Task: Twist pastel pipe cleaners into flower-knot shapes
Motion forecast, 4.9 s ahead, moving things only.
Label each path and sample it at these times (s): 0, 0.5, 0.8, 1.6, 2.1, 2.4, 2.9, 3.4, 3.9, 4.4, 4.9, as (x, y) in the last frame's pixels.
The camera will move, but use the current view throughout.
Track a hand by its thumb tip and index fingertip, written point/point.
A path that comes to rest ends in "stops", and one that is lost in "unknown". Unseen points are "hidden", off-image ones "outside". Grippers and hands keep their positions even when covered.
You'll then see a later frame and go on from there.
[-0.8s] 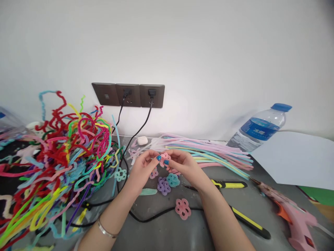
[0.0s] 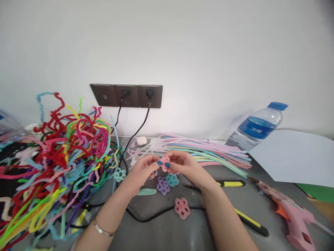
small pink pipe-cleaner flower: (165, 164) (166, 168) (166, 166) (164, 160) (168, 167) (166, 161) (167, 164) (164, 161) (166, 163) (167, 157) (167, 163)
right hand: (164, 162)/(164, 163) (164, 167)/(164, 167) (165, 164)/(164, 164) (164, 158)/(162, 157) (167, 167)/(165, 165) (165, 160)/(165, 159) (166, 166)/(164, 161) (165, 158)/(162, 155) (164, 163)/(166, 164) (166, 157)/(168, 160) (166, 164)/(169, 163)

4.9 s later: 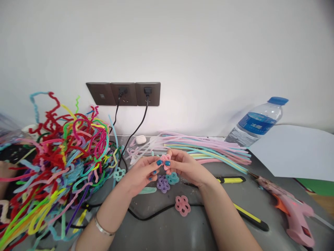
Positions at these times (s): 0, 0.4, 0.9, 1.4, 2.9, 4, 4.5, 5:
small pink pipe-cleaner flower: (166, 162) (167, 165) (164, 160) (161, 153) (162, 158) (163, 163) (160, 157) (162, 163)
left hand: (166, 161)/(167, 167) (166, 165)/(167, 170) (163, 158)/(162, 163) (158, 157)/(156, 161) (163, 155)/(161, 160) (165, 162)/(164, 167) (159, 153)/(159, 155) (165, 160)/(165, 165)
right hand: (165, 162)/(168, 162) (165, 166)/(168, 164) (164, 160)/(163, 159) (166, 150)/(161, 151) (165, 154)/(160, 151) (166, 164)/(163, 169) (162, 156)/(161, 158) (165, 163)/(165, 166)

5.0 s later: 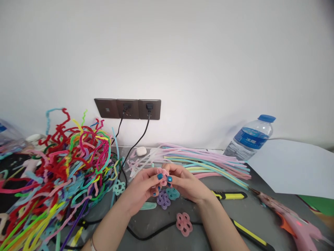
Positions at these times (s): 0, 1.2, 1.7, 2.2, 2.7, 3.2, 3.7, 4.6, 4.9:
small pink pipe-cleaner flower: (163, 176) (161, 176) (158, 169) (161, 179) (161, 175) (160, 175) (161, 174) (159, 169) (159, 175)
left hand: (166, 174)/(165, 179) (159, 172)/(157, 173) (161, 170)/(158, 168) (165, 179)/(162, 182) (164, 175)/(160, 174) (164, 175)/(158, 175) (161, 171)/(160, 179) (158, 166)/(155, 174) (157, 169)/(155, 172)
right hand: (166, 177)/(166, 179) (160, 171)/(162, 175) (161, 164)/(161, 169) (160, 174)/(160, 177) (163, 168)/(162, 174) (164, 169)/(162, 172) (163, 172)/(163, 174) (160, 166)/(160, 169) (159, 169)/(159, 174)

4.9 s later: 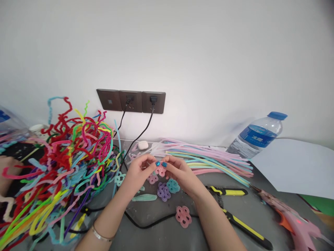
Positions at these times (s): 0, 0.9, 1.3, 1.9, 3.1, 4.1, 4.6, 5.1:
small pink pipe-cleaner flower: (161, 169) (162, 167) (164, 162) (163, 162) (164, 163) (165, 164) (164, 164) (164, 167)
right hand: (162, 162)/(160, 167) (161, 162)/(162, 169) (166, 157)/(165, 158) (163, 159)/(163, 162) (162, 162)/(163, 167) (165, 163)/(166, 166) (163, 165)/(166, 166) (165, 167)/(165, 169)

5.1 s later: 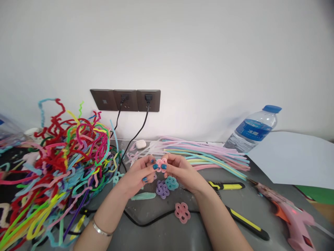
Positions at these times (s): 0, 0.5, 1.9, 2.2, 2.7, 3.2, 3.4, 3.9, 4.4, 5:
small pink pipe-cleaner flower: (161, 165) (162, 162) (160, 162) (159, 163) (158, 159) (158, 159) (158, 158) (160, 161) (159, 159) (163, 168)
left hand: (160, 161)/(155, 166) (159, 160)/(158, 161) (159, 161)/(159, 166) (160, 162)/(159, 173) (156, 156)/(157, 165) (156, 154)/(156, 165) (159, 158)/(158, 158) (153, 160)/(156, 154) (160, 162)/(157, 156) (161, 168)/(161, 163)
right hand: (161, 166)/(162, 167) (163, 161)/(163, 162) (161, 161)/(159, 163) (161, 158)/(163, 162) (160, 155)/(164, 160) (162, 155)/(164, 159) (162, 154)/(163, 160) (161, 158)/(160, 160) (163, 155)/(161, 157) (174, 148)/(170, 150)

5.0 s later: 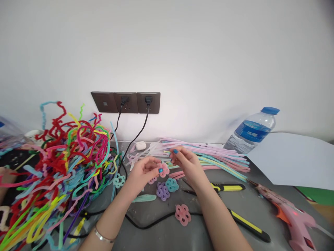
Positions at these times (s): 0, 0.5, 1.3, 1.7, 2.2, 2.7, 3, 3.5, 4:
small pink pipe-cleaner flower: (163, 169) (185, 212) (179, 191) (158, 160) (161, 160) (176, 156) (159, 160) (162, 166) (162, 166)
larger pink pipe-cleaner flower: (183, 214) (183, 214) (181, 194) (158, 162) (159, 160) (156, 159) (158, 160) (161, 167) (161, 167)
left hand: (162, 169)/(161, 165) (181, 207)/(185, 209) (181, 196)/(185, 194) (162, 163)/(158, 159) (159, 159)/(159, 158) (158, 160)/(159, 156) (159, 161)/(159, 160) (162, 165)/(162, 165) (164, 167)/(163, 167)
right hand: (174, 149)/(170, 151) (183, 145)/(180, 145) (181, 147)/(179, 146) (164, 159)/(163, 159) (165, 161)/(167, 163) (176, 154)/(174, 151) (165, 158)/(168, 161) (165, 163)/(167, 168) (166, 162)/(168, 169)

